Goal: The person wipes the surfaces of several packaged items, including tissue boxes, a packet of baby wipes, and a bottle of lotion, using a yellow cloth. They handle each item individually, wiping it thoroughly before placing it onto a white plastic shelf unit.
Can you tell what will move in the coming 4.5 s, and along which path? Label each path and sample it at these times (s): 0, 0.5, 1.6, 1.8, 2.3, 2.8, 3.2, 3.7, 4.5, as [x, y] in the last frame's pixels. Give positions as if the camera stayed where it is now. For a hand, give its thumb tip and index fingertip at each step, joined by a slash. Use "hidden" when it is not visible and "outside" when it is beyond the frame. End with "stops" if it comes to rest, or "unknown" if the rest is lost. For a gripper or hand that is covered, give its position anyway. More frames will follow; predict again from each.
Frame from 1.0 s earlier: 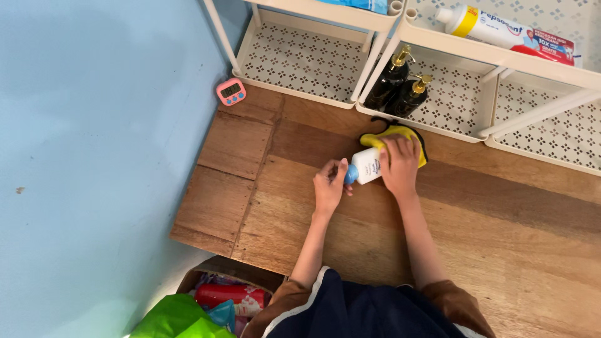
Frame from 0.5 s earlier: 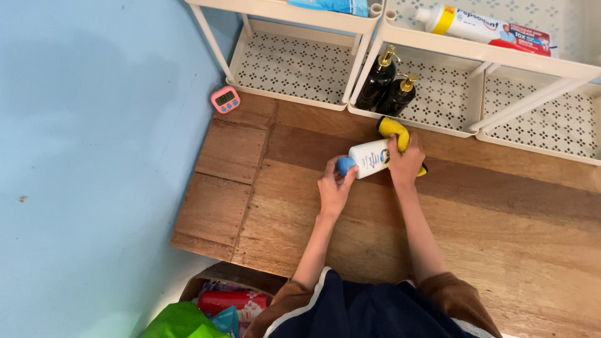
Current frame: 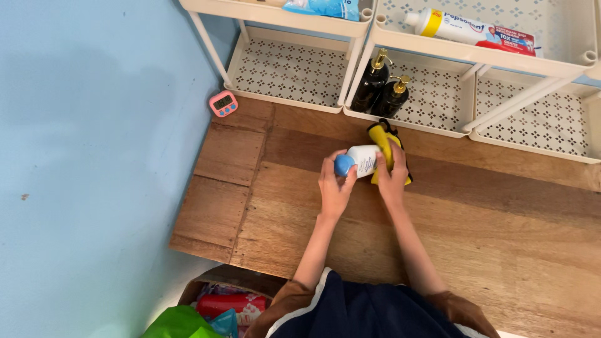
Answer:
white lotion bottle with blue cap: [362, 161] [371, 167] [375, 169] [367, 164] [377, 175] [379, 176] [378, 183] [374, 169] [376, 179]
yellow cloth with black trim: [386, 147] [380, 150] [388, 157] [388, 166] [388, 160] [393, 149] [386, 160] [397, 175] [385, 166]
left hand: [356, 164]/[344, 151] [384, 179]/[364, 136] [380, 179]/[369, 157] [375, 173]/[361, 152] [383, 184]/[375, 162] [380, 189]/[377, 163] [382, 195]/[365, 153] [382, 180]/[363, 161] [381, 186]/[363, 170]
right hand: [380, 153]/[388, 141] [388, 156]/[382, 148] [392, 168]/[392, 153] [391, 176]/[394, 160] [379, 155]/[382, 153] [387, 167]/[386, 158] [396, 170]/[392, 168] [399, 183]/[404, 167] [390, 177]/[393, 158]

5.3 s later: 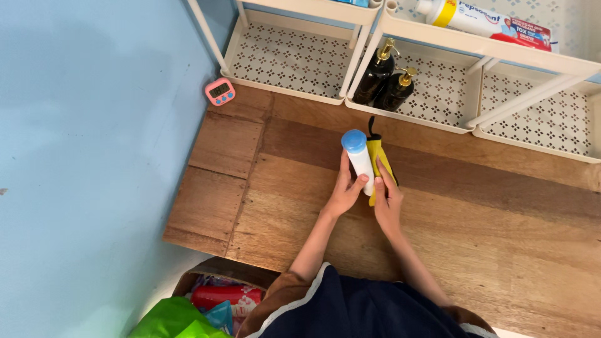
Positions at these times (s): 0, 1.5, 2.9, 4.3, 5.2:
white lotion bottle with blue cap: [361, 162] [341, 145] [359, 159] [425, 134] [474, 102]
yellow cloth with black trim: [378, 165] [364, 162] [366, 200] [381, 202] [381, 202]
left hand: [367, 176]/[348, 145] [335, 162]/[338, 146] [357, 174]/[334, 142] [415, 148]/[414, 120] [457, 119]/[466, 82]
right hand: [377, 178]/[378, 161] [349, 192]/[349, 172] [378, 177]/[368, 170] [429, 168]/[437, 143] [428, 146]/[444, 124]

